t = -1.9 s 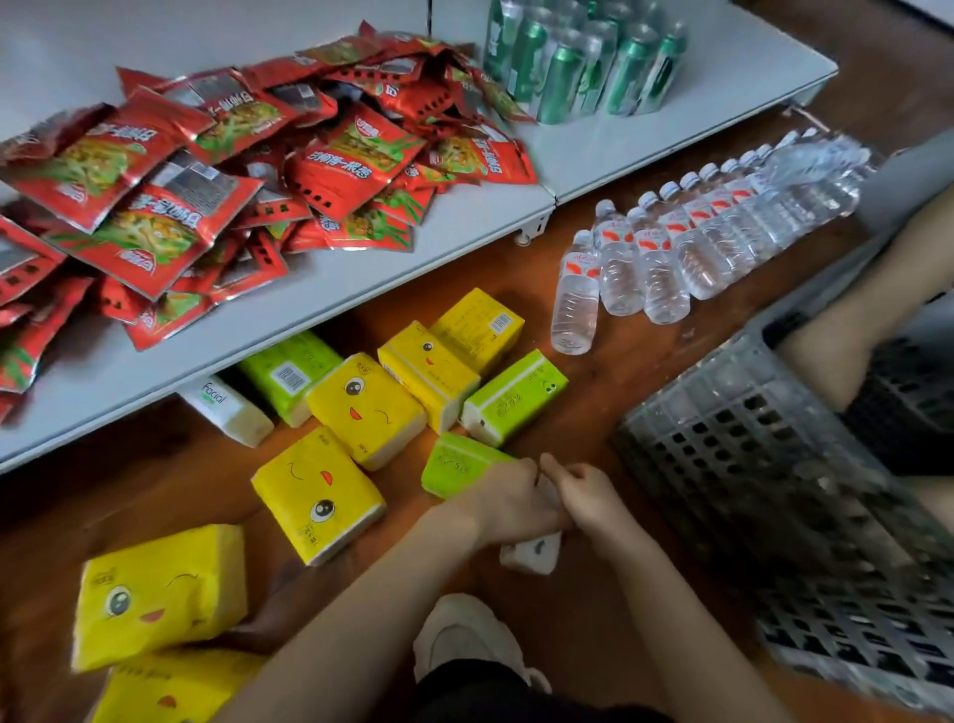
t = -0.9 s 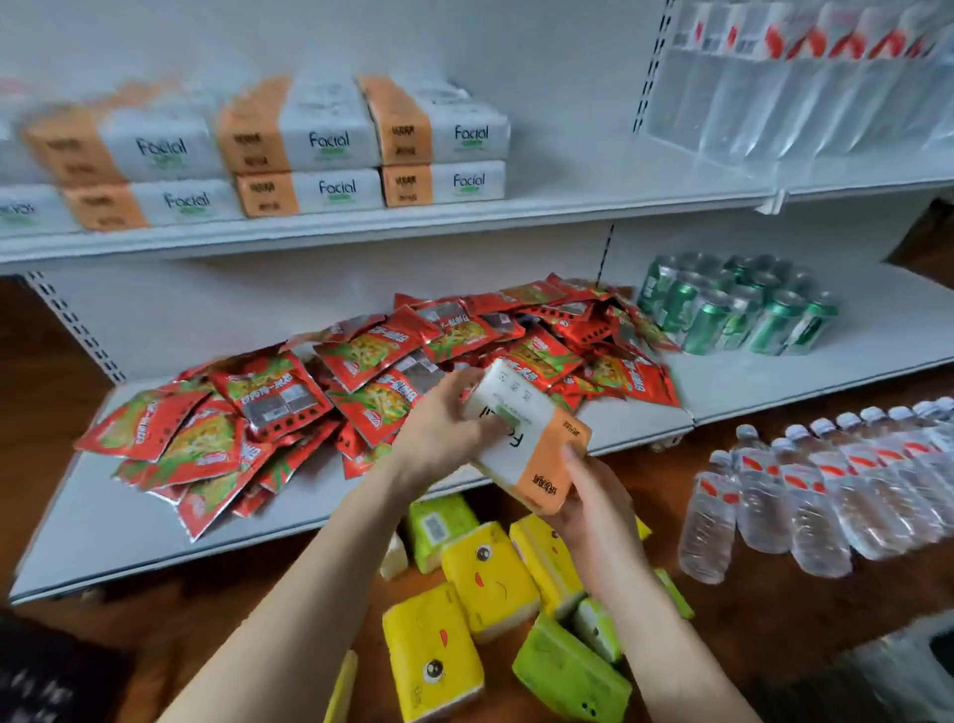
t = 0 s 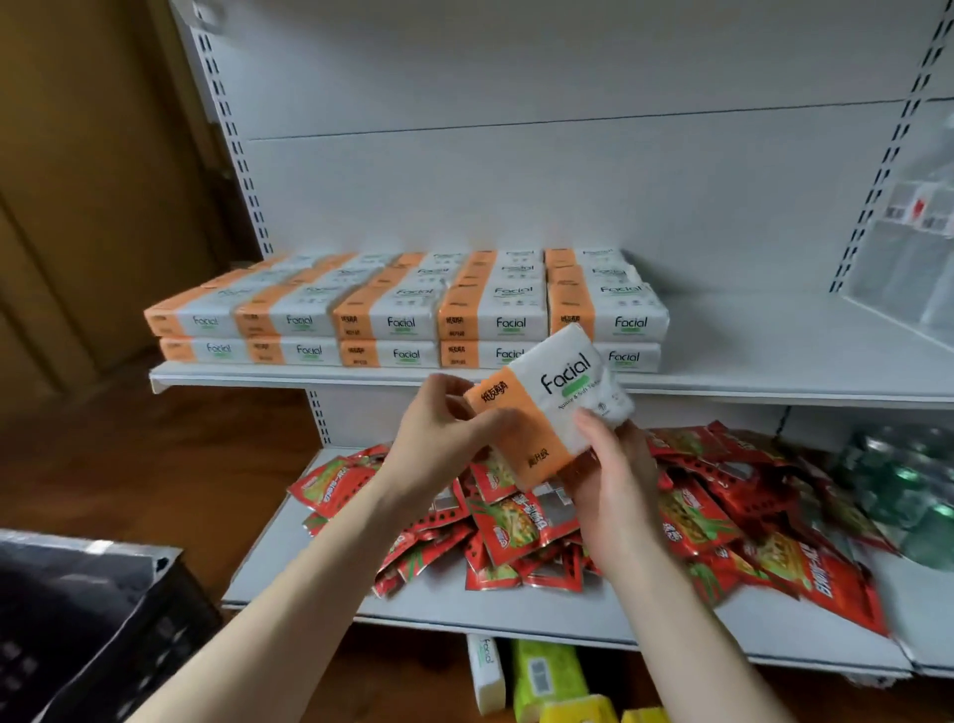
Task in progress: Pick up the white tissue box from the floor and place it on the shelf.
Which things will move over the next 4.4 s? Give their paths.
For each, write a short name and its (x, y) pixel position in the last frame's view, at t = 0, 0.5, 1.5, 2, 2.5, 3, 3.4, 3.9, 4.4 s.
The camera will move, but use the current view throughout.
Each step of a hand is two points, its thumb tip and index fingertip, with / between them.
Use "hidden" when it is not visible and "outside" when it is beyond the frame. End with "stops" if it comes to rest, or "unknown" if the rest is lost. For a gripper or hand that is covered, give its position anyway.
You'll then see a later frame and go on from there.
white and orange tissue pack: (547, 404) (431, 281) (303, 255) (299, 254) (271, 249) stops
white and orange tissue pack: (486, 672) (486, 672) (486, 672) (486, 672) (486, 672) (486, 672) (486, 672) (485, 656) (462, 688)
left hand: (523, 414)/(485, 394) (368, 260)/(356, 260) (252, 238)/(265, 246) (245, 231)/(255, 252) (295, 204)/(306, 203) (602, 457)/(607, 476) (641, 659)/(646, 676) (511, 662)/(471, 669) (469, 707)/(472, 711)
right hand: (563, 415)/(577, 389) (455, 288)/(459, 284) (300, 244)/(300, 243) (302, 238)/(311, 232) (316, 211)/(299, 220) (614, 453)/(593, 446) (650, 654)/(635, 647) (520, 704)/(498, 693) (493, 671)/(507, 678)

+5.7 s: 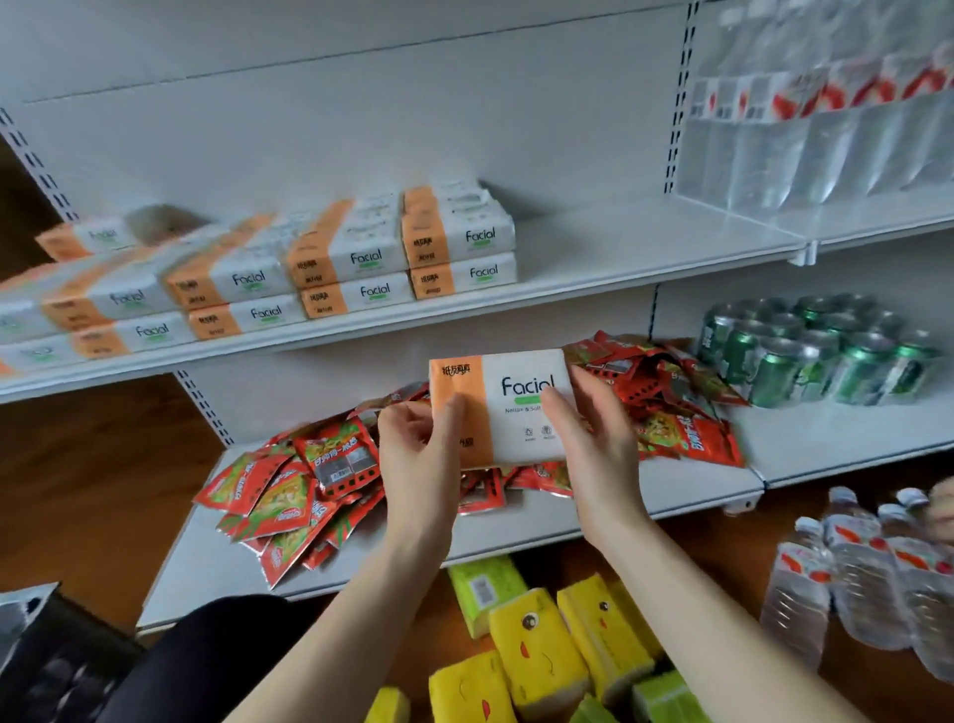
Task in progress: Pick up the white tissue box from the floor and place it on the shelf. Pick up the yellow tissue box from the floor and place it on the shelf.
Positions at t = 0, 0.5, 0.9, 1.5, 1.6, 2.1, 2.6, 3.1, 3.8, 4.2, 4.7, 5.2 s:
white and orange tissue pack: (89, 236) (89, 236) (89, 236) (89, 236) (89, 236) (89, 236) (125, 237) (117, 233) (96, 235) stops
white and orange tissue pack: (502, 407) (329, 283) (185, 192) (184, 188) (193, 197) (197, 218) stops
left hand: (464, 387)/(443, 412) (270, 280)/(263, 286) (160, 211)/(131, 178) (147, 185)/(141, 168) (155, 195)/(149, 176) (120, 185)/(131, 187) (62, 208)/(54, 221) (58, 204)/(55, 224) (243, 195)/(253, 193) (321, 387)/(326, 388) (298, 680)/(291, 676) outside
right hand: (546, 389)/(560, 359) (355, 273)/(369, 246) (213, 179)/(203, 179) (197, 179)/(205, 189) (200, 188)/(215, 194) (226, 203)/(213, 201) (232, 209)/(207, 206) (222, 204)/(209, 206) (245, 188)/(226, 175) (314, 375)/(305, 370) (302, 665)/(294, 669) outside

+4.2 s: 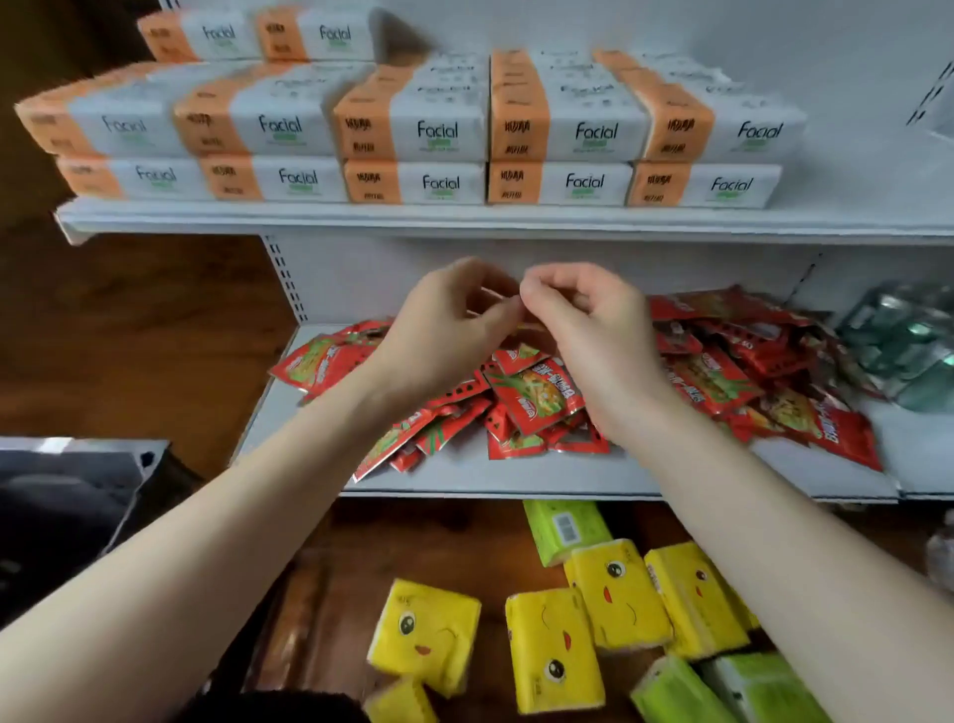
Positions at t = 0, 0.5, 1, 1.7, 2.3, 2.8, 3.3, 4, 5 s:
yellow winking-face tissue pack: (400, 704) (400, 704) outside (331, 644) (369, 518) (328, 683) hidden hidden hidden
left hand: (525, 297)/(527, 298) (415, 592)/(400, 582) (434, 699)/(369, 657) (364, 565)/(345, 554) (423, 586)/(414, 498) (298, 484)/(286, 564) unknown
right hand: (519, 278)/(519, 271) (414, 576)/(408, 579) outside (412, 550)/(412, 557) (409, 461)/(409, 497) (457, 612)/(408, 689) unknown

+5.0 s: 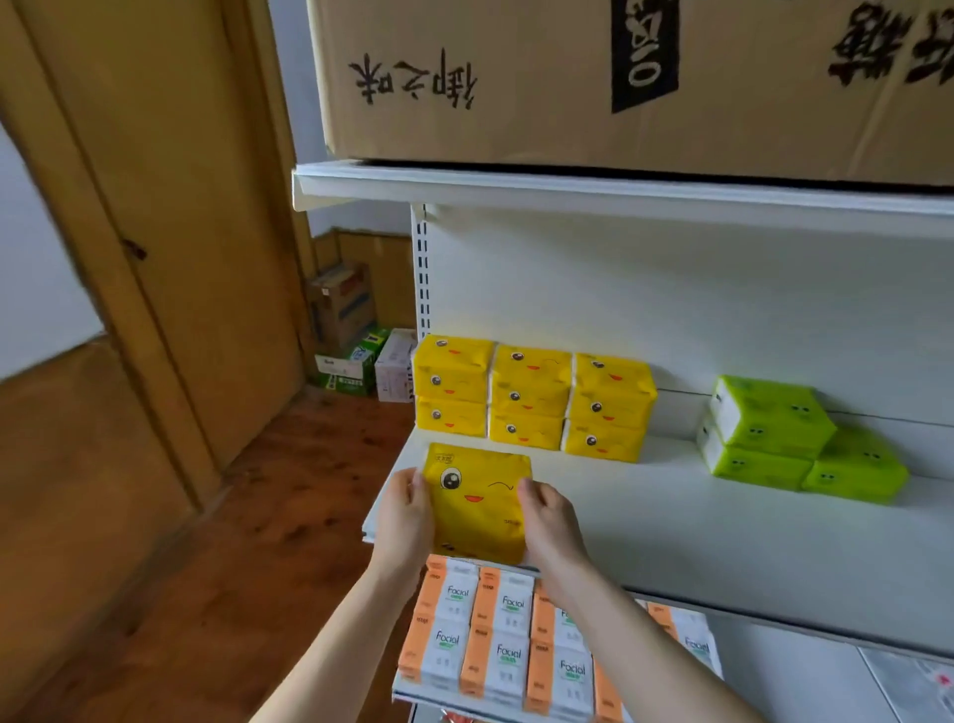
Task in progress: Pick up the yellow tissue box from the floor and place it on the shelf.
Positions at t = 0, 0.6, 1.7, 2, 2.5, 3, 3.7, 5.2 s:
yellow winking-face tissue pack: (477, 501) (439, 452) (442, 434) (439, 434) (440, 433) (441, 437) (442, 453) (442, 453)
left hand: (415, 463)/(432, 465) (402, 424)/(420, 426) (401, 397)/(419, 415) (407, 405)/(426, 408) (416, 396)/(429, 397) (397, 393)/(406, 415) (535, 637)/(523, 608) outside
right hand: (527, 474)/(510, 497) (477, 436)/(484, 436) (479, 417)/(487, 421) (476, 420)/(478, 424) (481, 417)/(485, 418) (489, 419)/(495, 423) (634, 657)/(637, 663) outside

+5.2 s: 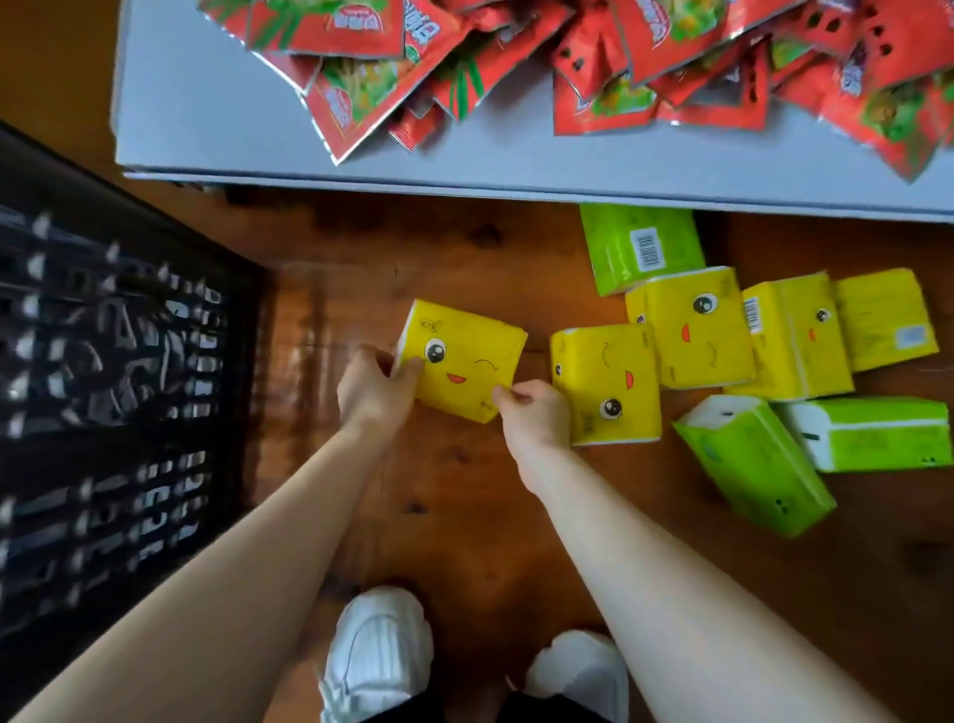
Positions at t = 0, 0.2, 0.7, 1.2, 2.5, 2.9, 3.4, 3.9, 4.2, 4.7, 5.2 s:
left hand: (413, 353)/(393, 367) (394, 350)/(389, 361) unknown
right hand: (497, 383)/(501, 391) (534, 365)/(524, 377) unknown

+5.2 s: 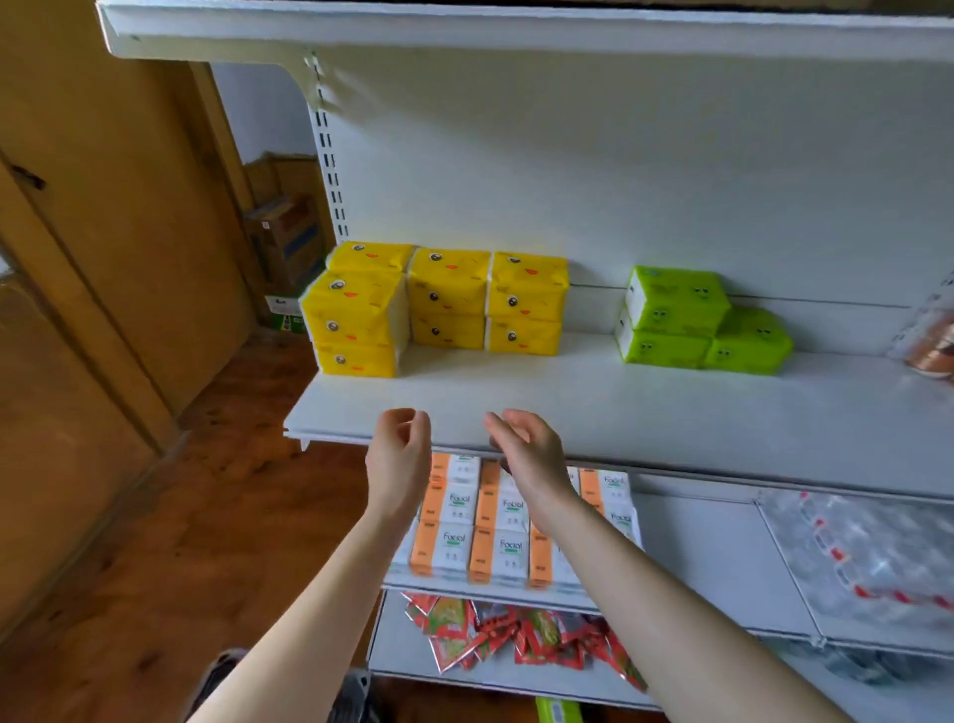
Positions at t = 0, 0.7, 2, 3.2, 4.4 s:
yellow winking-face tissue pack: outside outside outside (542, 622) (444, 349)
left hand: (421, 411)/(419, 411) (588, 718)/(582, 715) outside (517, 585)/(498, 605) (410, 360)/(403, 384)
right hand: (484, 415)/(497, 411) (630, 720)/outside outside (579, 591)/(581, 614) (476, 332)/(479, 336)

